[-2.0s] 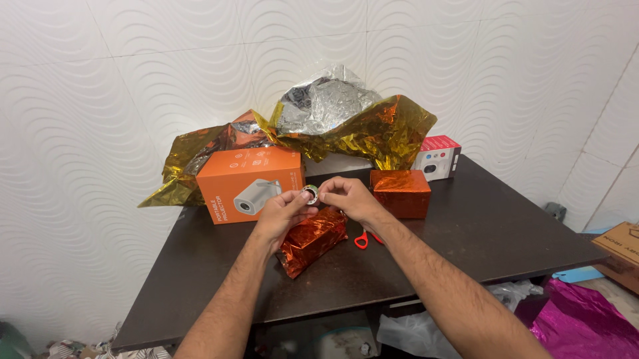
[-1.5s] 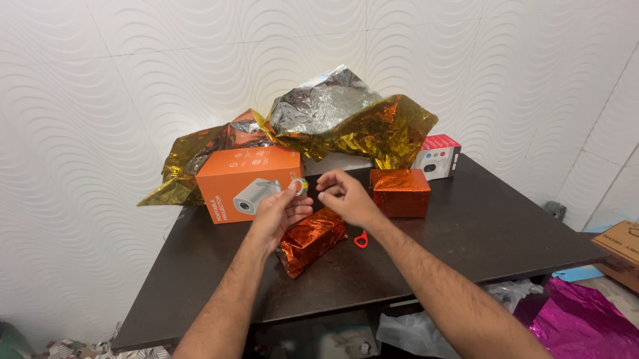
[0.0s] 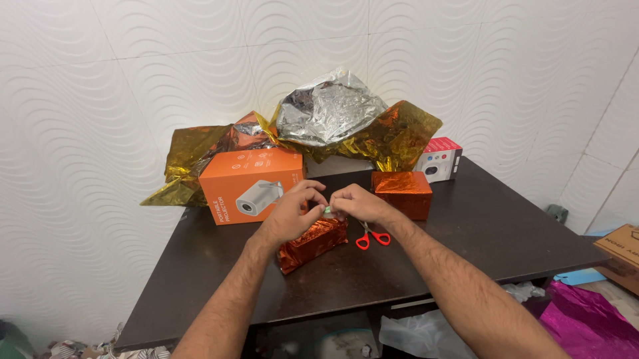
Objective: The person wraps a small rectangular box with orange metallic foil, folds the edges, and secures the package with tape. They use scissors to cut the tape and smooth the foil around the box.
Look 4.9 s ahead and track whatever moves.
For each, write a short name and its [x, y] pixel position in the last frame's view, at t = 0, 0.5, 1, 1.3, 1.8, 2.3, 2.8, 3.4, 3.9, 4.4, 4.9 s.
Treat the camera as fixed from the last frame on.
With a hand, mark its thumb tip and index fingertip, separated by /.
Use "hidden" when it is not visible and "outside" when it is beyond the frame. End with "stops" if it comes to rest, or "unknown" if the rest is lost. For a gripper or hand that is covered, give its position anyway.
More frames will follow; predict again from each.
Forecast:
small tape roll: [329, 210] [335, 206] [328, 200] [326, 198] [330, 201] [333, 203] [332, 203] [328, 207] [330, 209] [337, 210] [343, 212]
left hand: [321, 209]/[321, 206] [324, 199]/[325, 198] [313, 187]/[309, 199] [320, 194]/[313, 203] [317, 195]/[312, 201] [308, 198]/[311, 205] [309, 203]/[318, 204] [312, 200]/[309, 190] [315, 199]/[314, 172] [315, 202]/[316, 173] [320, 193]/[328, 168]
right hand: [334, 206]/[335, 216] [337, 191]/[339, 207] [333, 192]/[332, 202] [327, 198]/[333, 202] [322, 197]/[332, 206] [331, 194]/[338, 213] [334, 190]/[334, 209] [332, 195]/[333, 211] [325, 199]/[334, 212] [344, 199]/[341, 211] [350, 205]/[340, 200]

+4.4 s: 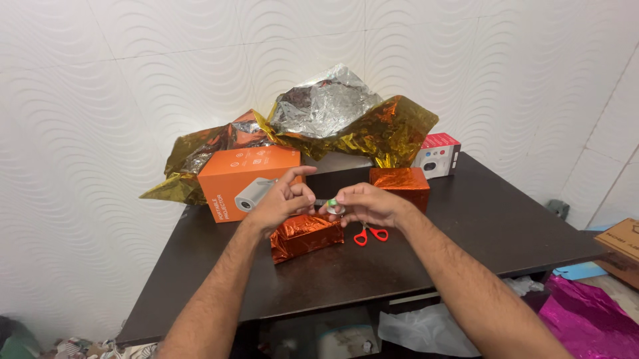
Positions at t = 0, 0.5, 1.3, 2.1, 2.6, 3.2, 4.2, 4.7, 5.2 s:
small tape roll: [334, 206] [340, 209] [333, 225] [335, 229] [326, 227] [324, 230] [328, 235] [327, 237] [339, 252]
red-handled scissors: [366, 231] [366, 231] [374, 233] [375, 224] [376, 228] [376, 223] [347, 220] [349, 221] [377, 213]
left hand: [312, 198]/[313, 170] [317, 190]/[325, 165] [329, 200]/[345, 183] [319, 197]/[342, 186] [324, 203]/[336, 187] [322, 207]/[337, 190] [317, 210]/[330, 202] [316, 212]/[326, 202] [306, 197]/[321, 188]
right hand: [341, 196]/[338, 208] [347, 201]/[337, 197] [372, 236]/[389, 220] [374, 233]/[388, 219] [384, 236]/[391, 224] [387, 231]/[397, 225] [364, 234]/[365, 218] [362, 229]/[371, 220] [379, 224]/[392, 228]

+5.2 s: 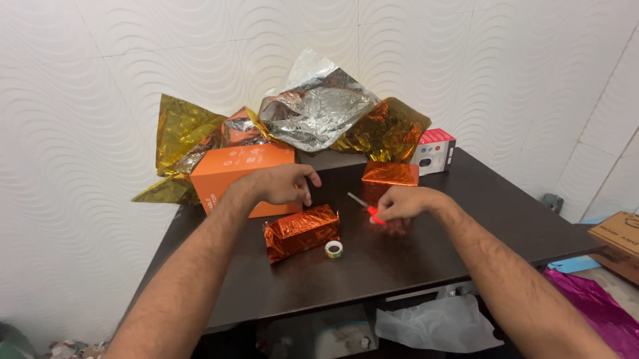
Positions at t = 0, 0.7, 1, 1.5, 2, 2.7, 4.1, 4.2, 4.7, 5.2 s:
red-handled scissors: [370, 209] [372, 224] [368, 225] [363, 227] stops
long box wrapped in orange foil: [303, 233] [303, 233] [303, 233] [303, 233] [303, 233] [303, 233] [303, 233] [303, 233] [302, 231] [311, 208]
left hand: [299, 194]/[314, 185] [311, 205]/[320, 197] [309, 206]/[319, 197] [305, 210]/[318, 201] [315, 200]/[315, 180] [312, 195]/[311, 173] [301, 196]/[304, 183] [291, 191]/[296, 184] [317, 236]/[306, 204] [321, 220]/[297, 203]
right hand: [373, 220]/[386, 223] [385, 230]/[385, 223] [374, 227]/[382, 220] [364, 213]/[375, 211] [342, 175]/[328, 173] [323, 199]/[322, 205] [316, 199]/[314, 205] [314, 200]/[312, 205] [345, 186]/[344, 190] [341, 182]/[338, 184]

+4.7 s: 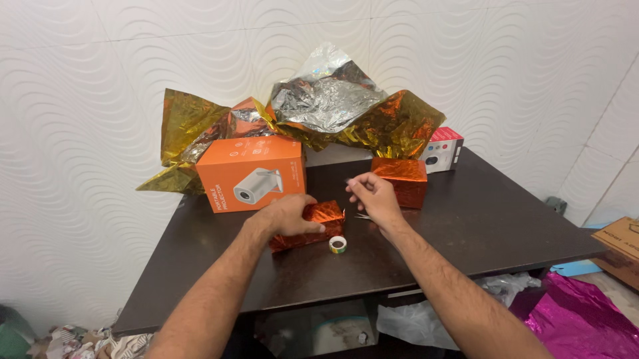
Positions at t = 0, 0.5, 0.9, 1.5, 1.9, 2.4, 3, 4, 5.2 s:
long box wrapped in orange foil: [308, 225] [319, 203] [303, 212] [301, 214] [304, 216] stops
left hand: [322, 231]/[312, 199] [328, 215]/[304, 197] [314, 208]/[304, 170] [306, 205]/[301, 186] [313, 208]/[308, 190] [322, 207]/[313, 191] stops
right hand: [352, 183]/[351, 186] [349, 178]/[346, 181] [333, 190]/[330, 190] [323, 195]/[321, 193] [338, 175]/[330, 171] [328, 186]/[325, 182] [328, 192]/[322, 190] [327, 191]/[319, 190] [324, 201]/[319, 192]

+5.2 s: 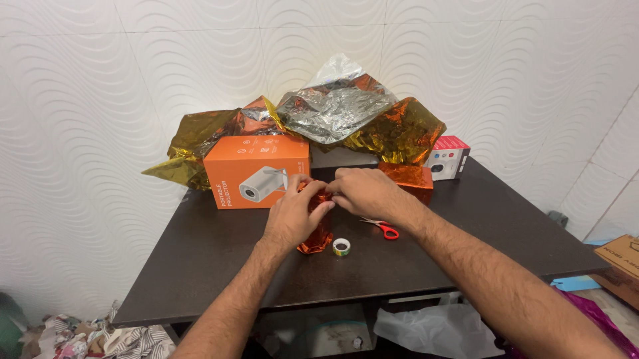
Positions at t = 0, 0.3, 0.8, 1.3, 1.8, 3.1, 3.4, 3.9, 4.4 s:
small tape roll: [341, 247] [341, 247] [341, 247] [341, 247] [341, 247] [341, 247] [341, 247] [340, 228] [342, 230]
long box wrapped in orange foil: [315, 217] [316, 218] [322, 215] [329, 214] [329, 213] [325, 211] [318, 206] [309, 203] [311, 215]
left hand: [332, 206]/[324, 186] [328, 204]/[320, 184] [327, 207]/[319, 183] [324, 219]/[317, 185] [327, 205]/[318, 190] [328, 217]/[298, 179] [315, 207]/[281, 177] [300, 208]/[288, 188] [335, 232]/[333, 222]
right hand: [334, 202]/[329, 193] [337, 209]/[327, 190] [330, 227]/[328, 187] [343, 235]/[323, 206] [350, 203]/[329, 184] [356, 210]/[354, 198] [355, 241]/[349, 234] [349, 235]/[349, 232] [348, 236]/[346, 232]

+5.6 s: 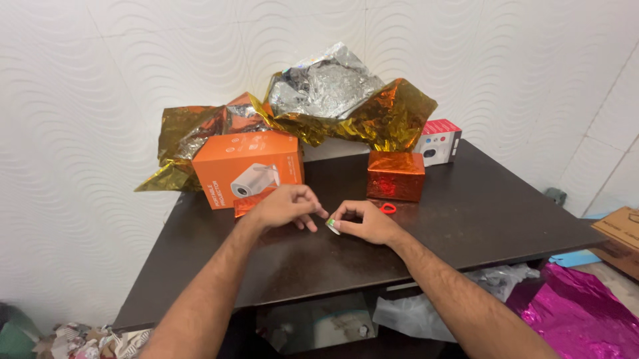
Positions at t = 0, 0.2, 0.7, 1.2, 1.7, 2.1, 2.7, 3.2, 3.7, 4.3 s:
small tape roll: [332, 226] [326, 219] [324, 225] [328, 220] [328, 223] [332, 225] [335, 224] [345, 223] stops
red-handled scissors: [384, 210] [381, 211] [373, 211] [383, 211] [364, 207] [356, 214] [359, 213] [368, 205] [369, 207] [371, 213]
left hand: [315, 203]/[314, 207] [329, 198]/[327, 201] [322, 207]/[323, 210] [318, 204]/[319, 206] [324, 202]/[323, 204] [330, 202]/[328, 204] [331, 202]/[329, 203] [320, 193]/[320, 196] [321, 197]/[320, 199] [322, 189]/[322, 194]
right hand: [335, 225]/[336, 225] [356, 201]/[357, 201] [385, 218]/[385, 204] [398, 216]/[402, 211] [377, 224]/[385, 203] [368, 231]/[380, 214] [371, 221]/[382, 213] [380, 218]/[391, 206] [382, 217]/[386, 204] [342, 186]/[334, 183]

